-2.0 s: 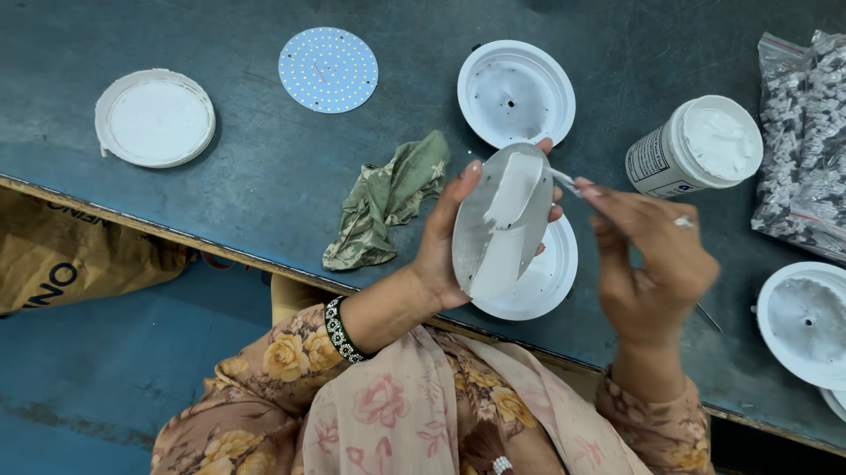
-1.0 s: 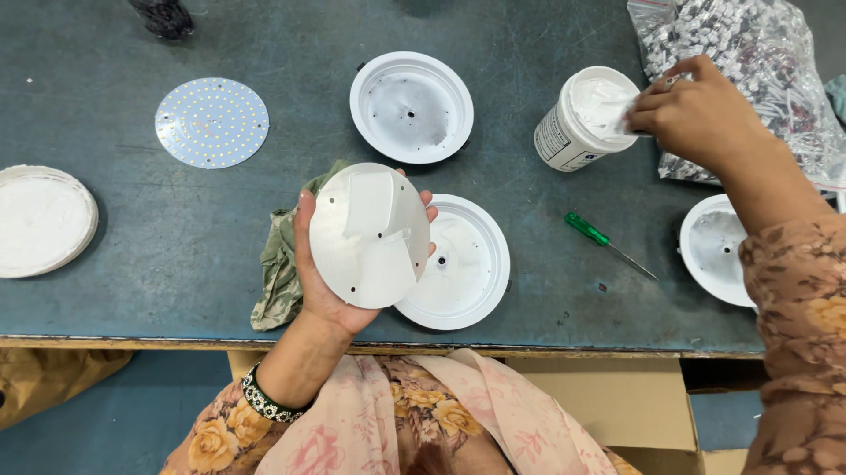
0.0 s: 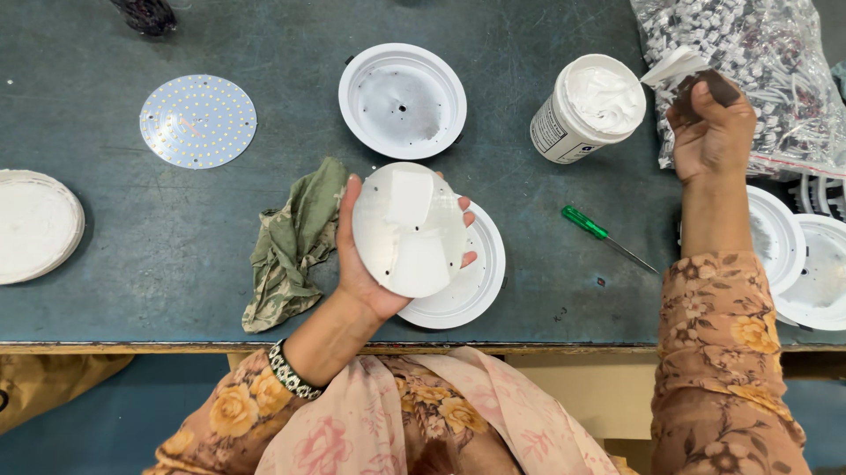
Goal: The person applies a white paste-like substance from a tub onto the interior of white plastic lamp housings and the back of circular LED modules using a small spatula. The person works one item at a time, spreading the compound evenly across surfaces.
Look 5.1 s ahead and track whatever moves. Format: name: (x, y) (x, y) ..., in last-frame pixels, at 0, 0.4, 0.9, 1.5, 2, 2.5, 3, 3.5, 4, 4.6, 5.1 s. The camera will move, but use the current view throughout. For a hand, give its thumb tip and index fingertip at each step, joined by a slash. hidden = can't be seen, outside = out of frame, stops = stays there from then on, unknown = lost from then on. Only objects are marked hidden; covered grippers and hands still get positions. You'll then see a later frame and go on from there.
round metal LED plate coated with white paste: (408, 230) (422, 230) (416, 231) (407, 235) (389, 239) (377, 236) (369, 233) (385, 245) (380, 234) (365, 235) (355, 230)
small flat metal spatula: (690, 74) (688, 80) (659, 116) (509, 190) (412, 200) (412, 220) (406, 258) (411, 207) (411, 252) (417, 229) (424, 252)
left hand: (346, 178)/(436, 175) (366, 178)/(449, 178) (360, 181)/(443, 179) (348, 210)/(417, 165) (327, 203)/(398, 168) (318, 183)/(389, 170) (304, 182)/(380, 167) (334, 187)/(400, 177) (329, 178)/(390, 167) (299, 175)/(389, 169) (280, 171)/(367, 166)
right hand: (701, 82)/(705, 75) (711, 74)/(706, 70) (666, 105)/(666, 102) (528, 197)/(527, 178) (447, 220)/(429, 205) (442, 238)/(426, 227) (433, 275)/(419, 265) (455, 207)/(429, 201) (456, 255)/(431, 247) (462, 240)/(440, 232) (456, 263)/(438, 262)

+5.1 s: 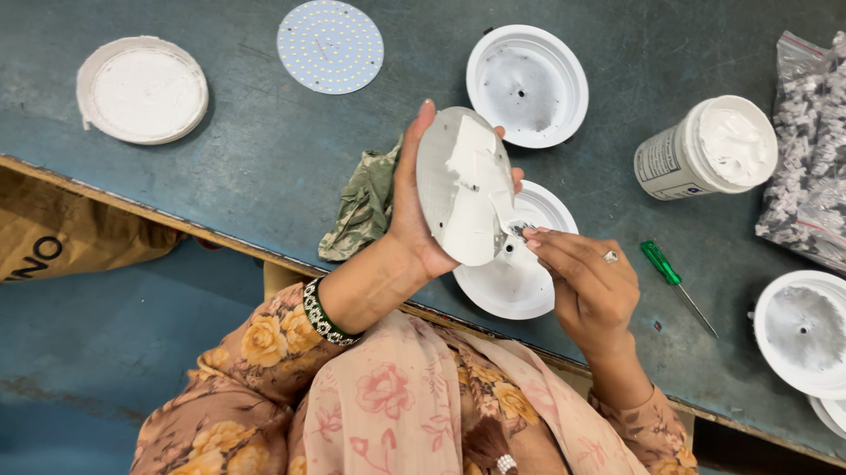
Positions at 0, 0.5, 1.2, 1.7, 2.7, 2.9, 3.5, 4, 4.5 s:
round metal LED plate coated with white paste: (465, 186) (471, 186) (467, 174) (465, 171) (480, 179) (479, 179) (462, 177) (459, 176) (455, 169)
small flat metal spatula: (518, 230) (510, 204) (517, 215) (512, 251) (523, 250) (513, 244) (507, 214) (512, 203) (505, 199)
left hand: (419, 103)/(500, 126) (432, 109)/(504, 127) (422, 96)/(501, 116) (416, 98)/(487, 110) (442, 110)/(514, 109) (442, 111)/(514, 105) (409, 99)/(492, 116) (405, 99)/(493, 111) (403, 105)/(460, 106)
right hand: (545, 250)/(533, 243) (543, 222)/(531, 208) (550, 234)/(539, 222) (548, 275)/(534, 258) (562, 265)/(545, 251) (553, 262)/(541, 246) (533, 235)/(524, 227) (548, 222)/(540, 210) (522, 211)/(515, 192)

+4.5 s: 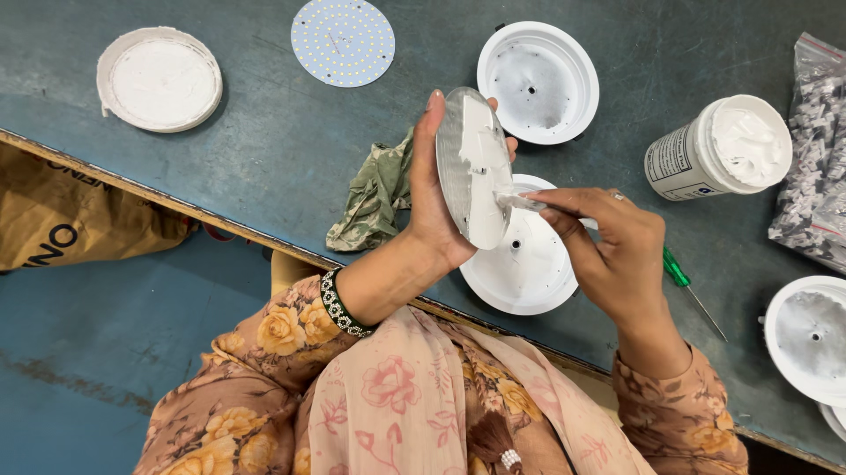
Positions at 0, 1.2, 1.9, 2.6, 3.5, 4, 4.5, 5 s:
round metal LED plate coated with white paste: (475, 168) (515, 199) (481, 182) (492, 199) (501, 194) (489, 186) (484, 180) (491, 186)
small flat metal spatula: (524, 199) (577, 172) (597, 188) (556, 204) (540, 181) (511, 183) (523, 190) (505, 159)
left hand: (426, 102)/(482, 105) (498, 205)/(536, 111) (436, 137)/(515, 107) (474, 204)/(524, 109) (497, 208)/(512, 106) (474, 178)/(508, 98) (457, 156)/(501, 93) (459, 150)/(521, 107)
right hand: (540, 212)/(534, 193) (581, 174)/(585, 155) (609, 191)/(618, 170) (563, 210)/(570, 190) (544, 195)/(556, 169) (519, 205)/(527, 184) (542, 210)/(543, 187) (531, 188)/(527, 180)

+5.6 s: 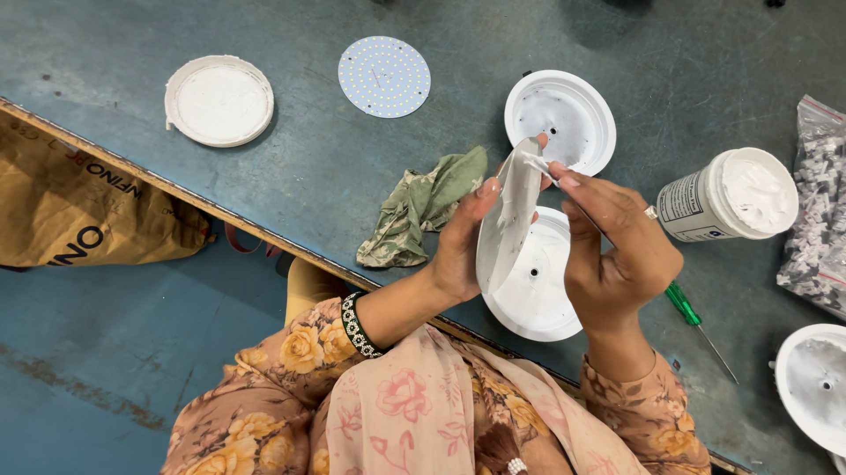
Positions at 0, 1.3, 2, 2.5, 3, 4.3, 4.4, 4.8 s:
round metal LED plate coated with white paste: (509, 216) (504, 205) (467, 179) (487, 195) (488, 198) (497, 204) (501, 208) (510, 209)
small flat metal spatula: (542, 168) (520, 170) (490, 254) (500, 223) (536, 208) (574, 198) (563, 174) (573, 177)
left hand: (487, 183)/(534, 149) (475, 165)/(531, 133) (413, 138)/(474, 108) (447, 181)/(492, 111) (438, 180)/(503, 115) (453, 192)/(522, 126) (462, 201)/(527, 124) (481, 199)/(535, 127)
right hand: (565, 189)/(567, 176) (540, 197)/(545, 180) (520, 276)/(516, 270) (524, 255)/(521, 238) (552, 225)/(555, 205) (584, 203)/(588, 186) (576, 184)/(581, 172) (592, 185)/(598, 169)

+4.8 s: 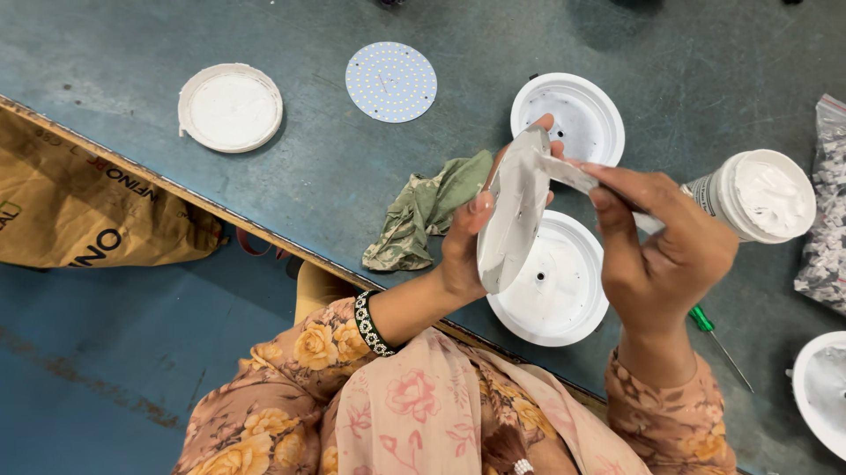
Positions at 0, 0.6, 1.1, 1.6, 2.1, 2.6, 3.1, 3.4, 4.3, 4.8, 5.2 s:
round metal LED plate coated with white paste: (514, 210) (503, 205) (508, 208) (513, 208) (512, 206) (508, 209) (518, 225) (523, 231) (520, 225) (504, 205) (494, 192)
small flat metal spatula: (576, 178) (524, 216) (509, 242) (516, 207) (515, 218) (510, 231) (514, 233) (518, 236) (530, 242) (534, 255) (536, 262)
left hand: (484, 200)/(539, 129) (469, 190)/(523, 125) (475, 189)/(527, 122) (474, 194)/(532, 124) (475, 191)/(522, 121) (459, 150)/(524, 148) (459, 143)/(525, 183) (458, 145)/(531, 194) (448, 142)/(531, 189) (429, 145)/(510, 146) (426, 156)/(484, 115)
right hand: (595, 185)/(601, 169) (553, 224)/(549, 207) (555, 250)/(550, 232) (548, 225)/(555, 206) (536, 252)/(544, 237) (527, 253)/(531, 238) (538, 248)/(535, 239) (552, 251)/(543, 244) (558, 257)/(555, 253) (559, 274)/(560, 262) (568, 283)/(570, 272)

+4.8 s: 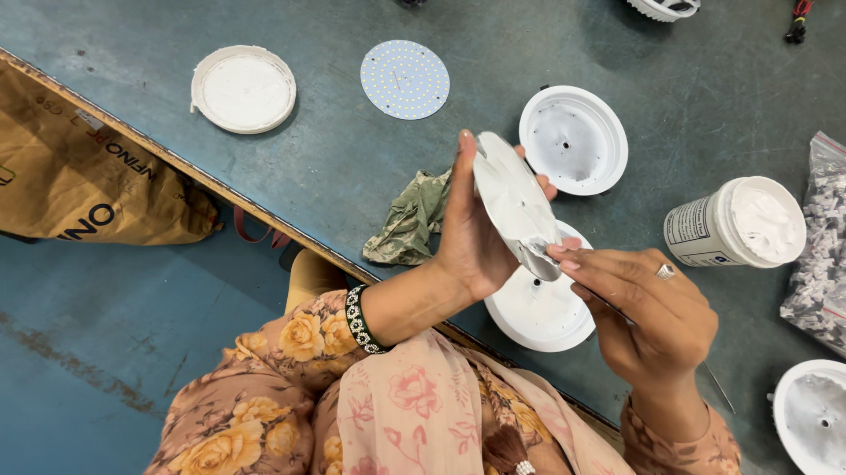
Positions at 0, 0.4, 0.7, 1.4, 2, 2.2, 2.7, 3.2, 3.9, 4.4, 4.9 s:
round metal LED plate coated with white paste: (517, 206) (508, 192) (507, 187) (493, 183) (496, 182) (497, 180) (543, 228) (524, 220) (520, 233) (507, 216) (474, 187)
small flat metal spatula: (546, 255) (547, 261) (555, 267) (558, 275) (556, 284) (560, 294) (606, 281) (637, 265) (576, 231) (515, 279) (653, 277)
left hand: (453, 140)/(527, 151) (449, 150)/(504, 118) (456, 164)/(491, 104) (475, 230)/(454, 94) (479, 239)/(449, 99) (478, 236)/(458, 99) (514, 262)/(552, 137) (485, 211)/(564, 150) (493, 181)/(564, 166) (475, 165)/(535, 143) (472, 168)/(515, 126)
right hand: (567, 275)/(571, 262) (576, 285)/(580, 272) (579, 294)/(586, 283) (586, 296)/(597, 283) (579, 312)/(582, 301) (586, 319)/(589, 311) (637, 297)/(646, 287) (662, 283)/(675, 271) (594, 267)/(596, 252) (540, 309)/(541, 294) (672, 291)/(681, 283)

